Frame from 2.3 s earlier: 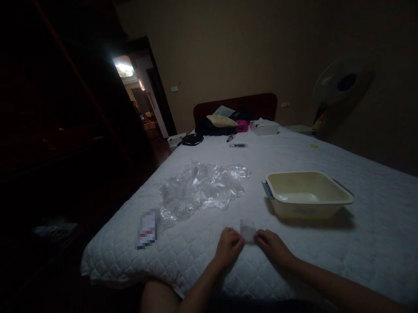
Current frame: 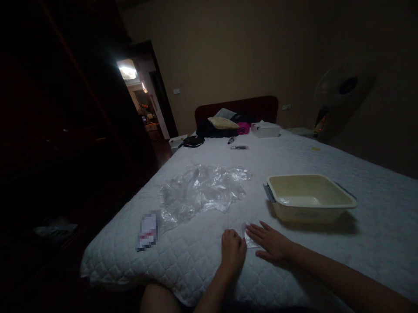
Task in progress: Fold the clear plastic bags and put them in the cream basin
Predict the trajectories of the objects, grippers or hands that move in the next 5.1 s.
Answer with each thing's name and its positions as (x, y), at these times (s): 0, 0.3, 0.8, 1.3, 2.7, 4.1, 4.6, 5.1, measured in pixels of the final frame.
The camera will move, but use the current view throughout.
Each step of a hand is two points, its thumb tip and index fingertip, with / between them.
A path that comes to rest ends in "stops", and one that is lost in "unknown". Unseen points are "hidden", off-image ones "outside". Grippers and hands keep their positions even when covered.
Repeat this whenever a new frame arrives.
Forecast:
small folded clear plastic bag: (251, 237) (250, 240) (250, 237) (251, 235) (239, 229) (283, 196) hidden hidden
left hand: (241, 239)/(243, 243) (243, 245)/(247, 231) (243, 243)/(246, 231) (244, 243)/(246, 231) (235, 233)/(236, 235) (236, 232)/(235, 237) stops

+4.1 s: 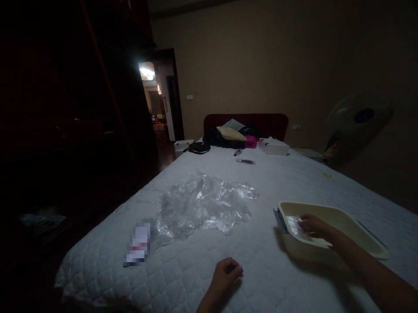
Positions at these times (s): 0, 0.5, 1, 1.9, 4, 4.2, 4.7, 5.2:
crinkled clear plastic bag: hidden hidden hidden (222, 219) (237, 290) (236, 287) (248, 272) (253, 274)

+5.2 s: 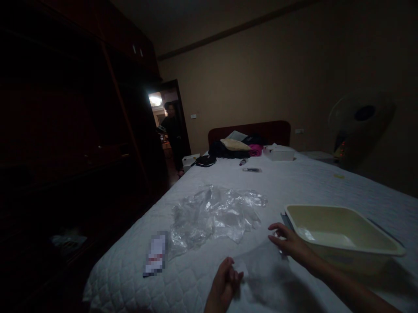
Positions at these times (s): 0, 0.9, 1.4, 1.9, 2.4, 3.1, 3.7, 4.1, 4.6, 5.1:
crinkled clear plastic bag: (263, 274) (256, 270) (258, 274) (249, 283) (253, 289) (267, 272) (264, 288) (256, 287) (255, 280) (258, 272)
left hand: (231, 259)/(231, 264) (228, 255)/(237, 251) (235, 263)/(235, 259) unknown
right hand: (269, 235)/(270, 232) (263, 256)/(263, 254) (278, 266)/(274, 265) (257, 261)/(256, 255) (258, 280)/(257, 277) (268, 233)/(271, 232) (271, 252)/(267, 245) (256, 276)/(255, 273) (256, 253)/(260, 256) (264, 250)/(263, 247)

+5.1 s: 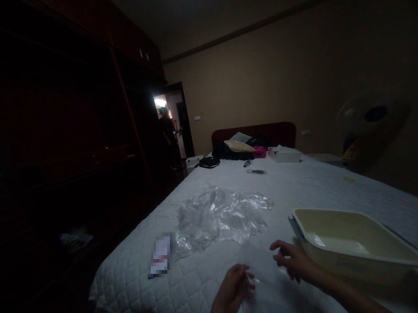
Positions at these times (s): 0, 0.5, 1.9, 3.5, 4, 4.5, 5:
crinkled clear plastic bag: (266, 278) (272, 287) (275, 286) (272, 280) (271, 282) (275, 283) (275, 282)
left hand: (243, 266)/(246, 267) (244, 268)/(245, 267) (236, 257)/(250, 264) (246, 261)/(244, 268) (245, 270)/(242, 276) (245, 273)/(242, 277) (244, 283)/(241, 275)
right hand: (273, 255)/(271, 252) (275, 265)/(278, 266) (277, 240)/(273, 228) (277, 240)/(278, 241) (277, 247)/(280, 252) (293, 276)/(301, 278) (297, 270)/(308, 278)

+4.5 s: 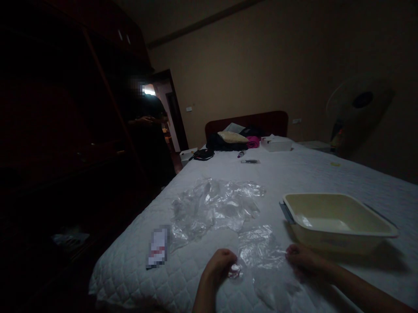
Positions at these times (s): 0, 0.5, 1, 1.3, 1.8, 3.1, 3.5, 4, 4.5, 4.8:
crinkled clear plastic bag: (266, 263) (266, 262) (266, 260) (266, 260) (267, 264) (269, 263) (273, 254) (272, 254) (272, 263) (271, 264)
left hand: (238, 256)/(236, 260) (238, 265)/(235, 259) (237, 264)/(236, 260) (237, 265)/(236, 260) (237, 265)/(236, 260) (235, 262)/(235, 260) (233, 260)/(234, 258) (235, 261)/(234, 259) (244, 259)/(245, 243) (245, 259)/(246, 244)
right hand: (283, 255)/(289, 256) (286, 249)/(295, 255) (269, 287)/(267, 287) (266, 297)/(259, 297) (260, 286)/(263, 293) (271, 243)/(262, 240) (252, 274)/(248, 274) (252, 270)/(247, 273) (260, 253)/(259, 249) (257, 250)/(259, 250)

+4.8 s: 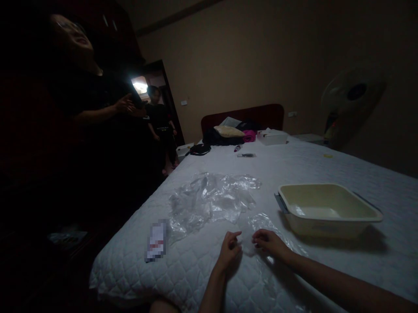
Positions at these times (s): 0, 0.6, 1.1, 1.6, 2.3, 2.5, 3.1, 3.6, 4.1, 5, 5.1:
left hand: (242, 248)/(242, 234) (240, 242)/(241, 242) (244, 244)/(241, 244) (242, 246)/(242, 242) (250, 251)/(253, 247) (247, 250)/(252, 242) (250, 254)/(254, 248) (249, 254)/(253, 246) (248, 254)/(253, 247) (248, 254)/(252, 252) (248, 254)/(252, 251)
right hand: (252, 239)/(254, 239) (254, 237)/(253, 236) (262, 235)/(259, 231) (260, 245)/(258, 249) (267, 254)/(259, 252) (273, 286)/(266, 280) (265, 281)/(260, 284) (261, 253)/(259, 256) (262, 239)/(263, 242) (266, 234)/(266, 237) (266, 232)/(265, 234)

